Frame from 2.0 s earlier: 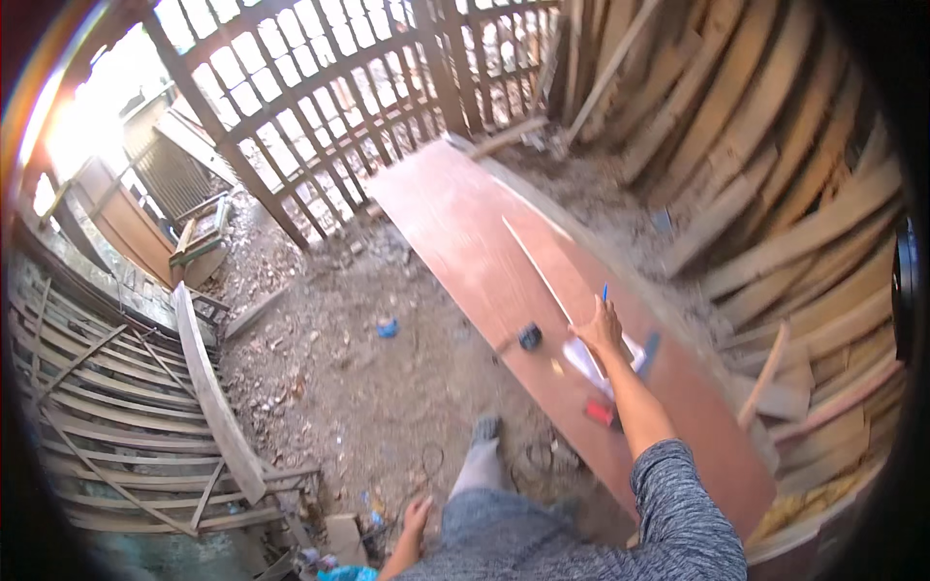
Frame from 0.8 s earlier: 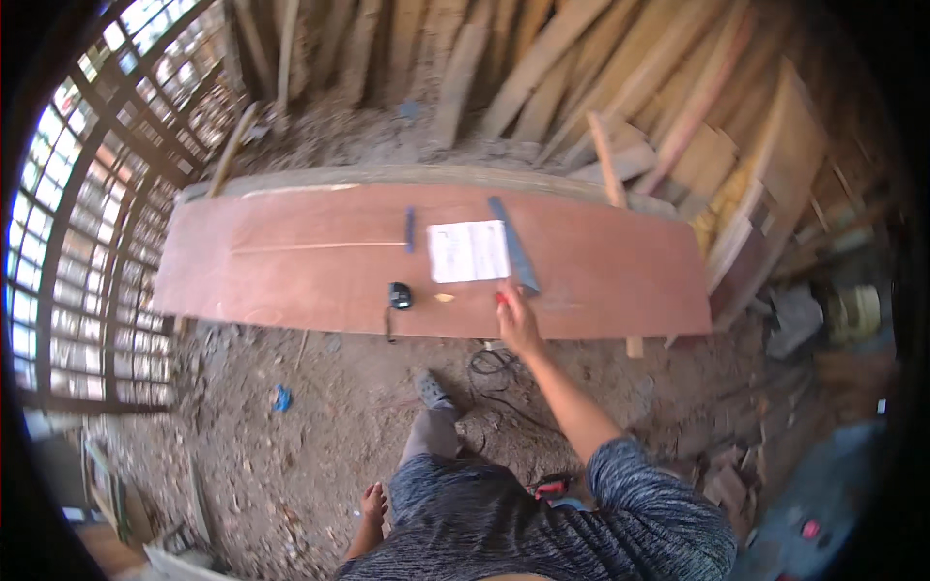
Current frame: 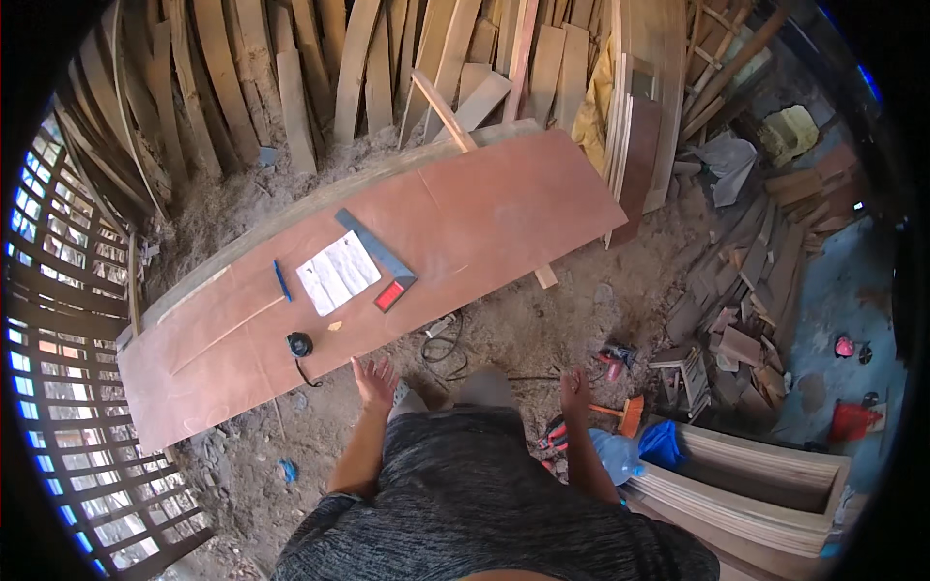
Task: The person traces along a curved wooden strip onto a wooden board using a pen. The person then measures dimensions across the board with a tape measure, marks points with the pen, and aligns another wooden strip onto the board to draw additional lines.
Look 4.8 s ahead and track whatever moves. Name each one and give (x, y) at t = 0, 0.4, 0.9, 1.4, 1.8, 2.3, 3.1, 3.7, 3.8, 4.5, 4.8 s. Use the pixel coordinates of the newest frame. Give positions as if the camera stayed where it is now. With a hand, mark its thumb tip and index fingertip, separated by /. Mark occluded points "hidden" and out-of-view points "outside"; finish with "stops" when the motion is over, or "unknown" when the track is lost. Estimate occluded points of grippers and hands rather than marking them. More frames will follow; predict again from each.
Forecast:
large reddish plywood board: (371, 279) (399, 242) (420, 239) (422, 230) (426, 218) (424, 224) (409, 239) (378, 255) stops
left hand: (353, 358)/(373, 361) (343, 350)/(363, 343) (347, 372)/(354, 372) (360, 373)/(366, 371) (364, 365)/(370, 365) (368, 367)/(374, 366) (369, 361)/(375, 361) (372, 442)/(380, 443) (374, 444)/(380, 448) (320, 416)/(344, 425) (335, 447)/(357, 466)
right hand: (564, 375)/(575, 367) (603, 217)/(612, 212) (581, 174)/(588, 186) (599, 169)/(611, 181) (605, 159)/(615, 172) (607, 160)/(615, 169) (587, 236)/(603, 221) (561, 336)/(575, 320) (572, 350)/(587, 340) (532, 377)/(539, 373) (535, 400)/(543, 398)

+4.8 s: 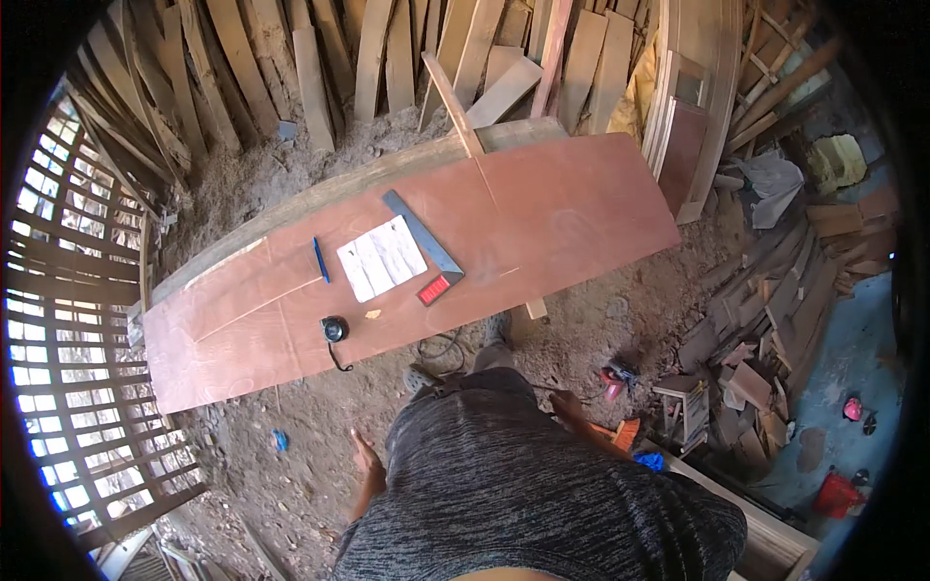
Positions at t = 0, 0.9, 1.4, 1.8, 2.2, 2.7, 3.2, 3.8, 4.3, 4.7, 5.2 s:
left hand: (355, 428)/(373, 445) (375, 387)/(386, 385) (465, 254)/(498, 260) (468, 268)/(509, 258) (476, 246)/(507, 237) (442, 272)/(459, 282) (431, 287)/(435, 294) (389, 437)/(387, 441) (379, 386)/(378, 386) (382, 399)/(382, 399) (390, 398)/(389, 399)
right hand: (546, 397)/(553, 395) (545, 334)/(547, 330) (458, 336)/(445, 311) (504, 296)/(488, 278) (505, 263)/(484, 235) (442, 264)/(432, 292) (435, 288)/(420, 299) (493, 342)/(467, 356) (541, 352)/(518, 351) (549, 350)/(550, 358) (526, 320)/(526, 323)

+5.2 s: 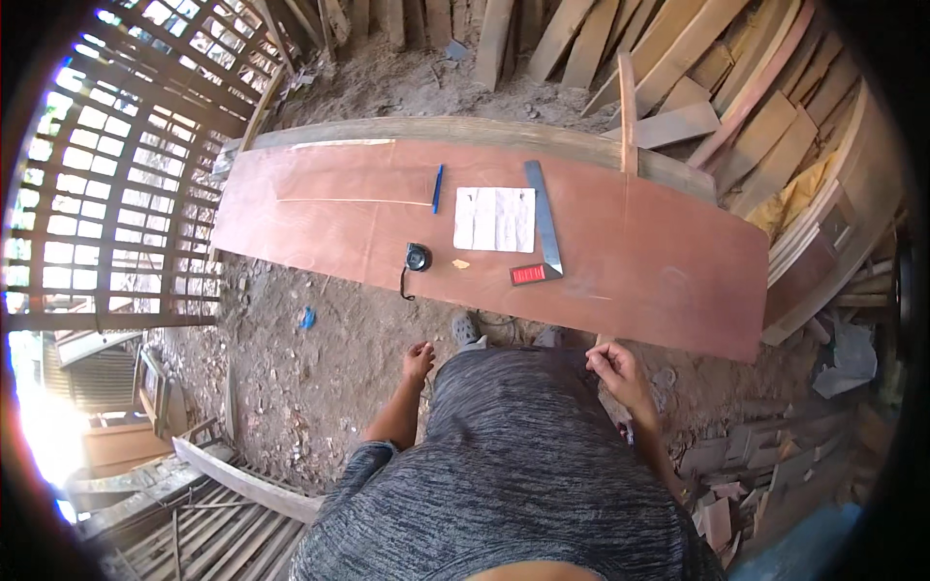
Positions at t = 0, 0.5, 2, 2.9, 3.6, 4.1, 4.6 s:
narrow plywood strip: (353, 184) (353, 184) (347, 187) (359, 238) (348, 245) (386, 231) (542, 211)
blue pen: (437, 189) (437, 189) (411, 176) (376, 204) (354, 215) (436, 203) (626, 302)
left hand: (431, 344)/(430, 343) (418, 386)/(419, 385) (435, 407)/(432, 407) (334, 231)/(380, 226) (334, 232)/(378, 230) (373, 231)/(422, 226) (560, 276)/(558, 274)
right hand: (592, 357)/(590, 359) (455, 218)/(459, 201) (423, 207)/(424, 175) (355, 283)/(368, 246) (343, 286)/(351, 249) (397, 291)/(431, 259) (578, 326)/(598, 325)

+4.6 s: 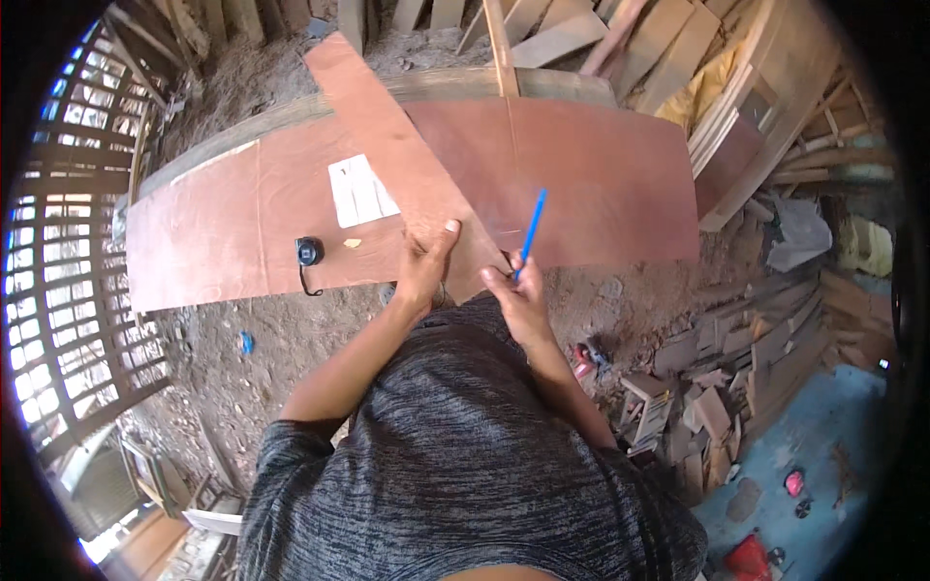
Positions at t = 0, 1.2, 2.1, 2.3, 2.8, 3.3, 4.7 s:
narrow plywood strip: (407, 163) (528, 189) (536, 194) stops
blue pen: (530, 232) (566, 284) (567, 294) stops
left hand: (449, 225)/(448, 224) (541, 187)/(536, 186) (539, 162)/(531, 162) (536, 162)/(523, 160) (536, 161)/(524, 160) (543, 165)/(529, 159) (543, 168)/(531, 163)
right hand: (484, 272)/(506, 266) (548, 298)/(550, 299) (548, 290)/(546, 292) stops

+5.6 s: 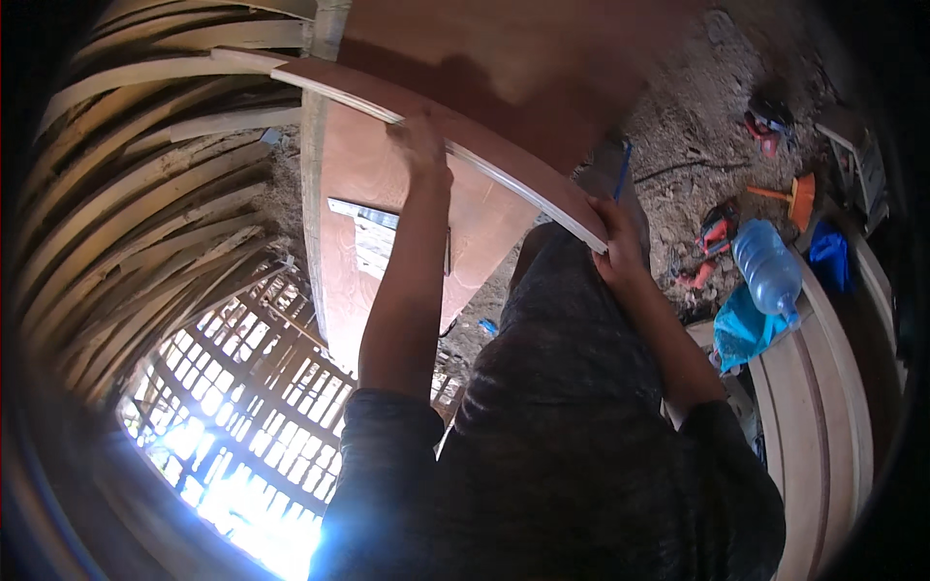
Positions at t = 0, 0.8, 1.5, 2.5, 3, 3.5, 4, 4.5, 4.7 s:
right hand: (594, 202)/(592, 202) (605, 203)/(600, 203) (604, 202)/(596, 198) (602, 200)/(593, 199) (598, 202)/(596, 201) (599, 203)/(600, 205) (606, 197)/(595, 198) (614, 195)/(597, 193) (619, 191)/(603, 191)

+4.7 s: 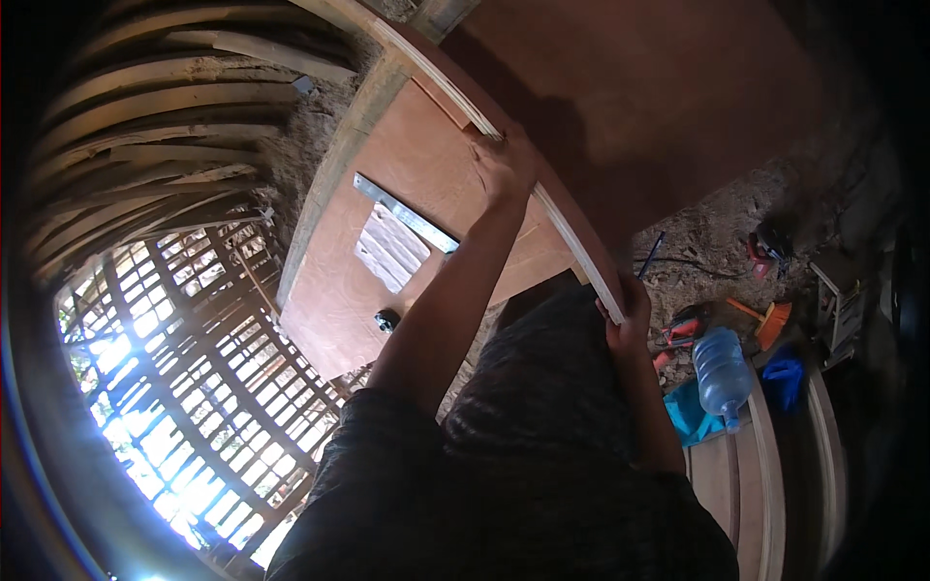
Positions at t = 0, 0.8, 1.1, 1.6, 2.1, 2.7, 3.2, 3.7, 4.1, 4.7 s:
narrow plywood strip: (526, 160) (532, 159) (523, 141) (514, 127) (519, 129) (530, 134) stops
blue pen: (650, 256) (698, 207) (680, 121) (442, 49) (382, 52) (434, 105) (436, 107) (402, 79) (373, 59) (447, 119)
left hand: (505, 124)/(477, 120) (518, 130)/(489, 123) (529, 126)/(495, 118) (531, 123)/(495, 121) (534, 118)/(500, 120) stops
right hand: (635, 274)/(621, 268) (684, 231)/(672, 224) (645, 149)/(640, 139) (423, 52)/(421, 49) (374, 63)/(379, 55) (433, 107)/(428, 95) (433, 104)/(428, 95) (399, 81)/(396, 72) (381, 64)/(376, 56) (445, 119)/(440, 109)

